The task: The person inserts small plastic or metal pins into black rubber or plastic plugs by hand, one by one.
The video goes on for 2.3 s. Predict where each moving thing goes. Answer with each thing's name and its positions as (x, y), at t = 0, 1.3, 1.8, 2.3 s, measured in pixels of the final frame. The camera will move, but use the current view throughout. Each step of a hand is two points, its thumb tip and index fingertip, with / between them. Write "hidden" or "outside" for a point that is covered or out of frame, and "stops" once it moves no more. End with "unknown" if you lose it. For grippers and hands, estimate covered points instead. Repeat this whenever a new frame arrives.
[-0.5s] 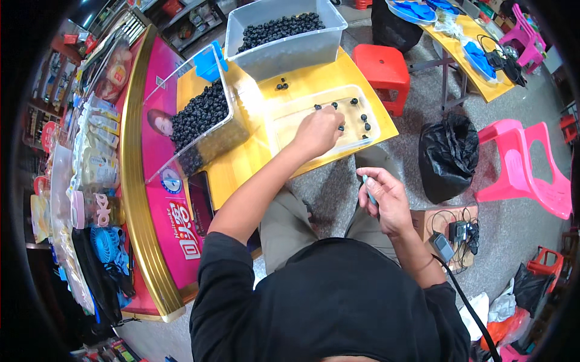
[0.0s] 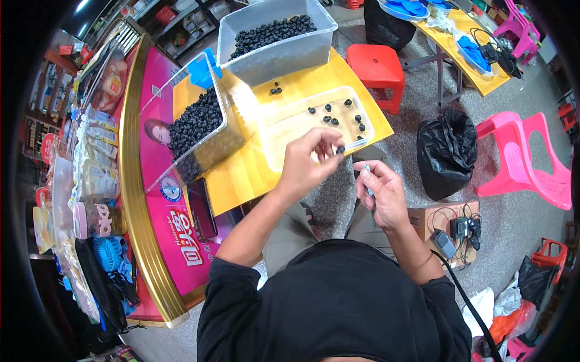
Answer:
small black plug: (340, 149) (331, 198) stops
teal-handled hand tool: (369, 181) (347, 205) (351, 199) (341, 214)
left hand: (336, 157)/(338, 141) (329, 202)/(329, 192) (329, 206)/(326, 197) (324, 204)/(323, 198)
right hand: (364, 171)/(356, 169) (338, 197)/(331, 191) (346, 203)/(340, 192) (339, 216)/(338, 199)

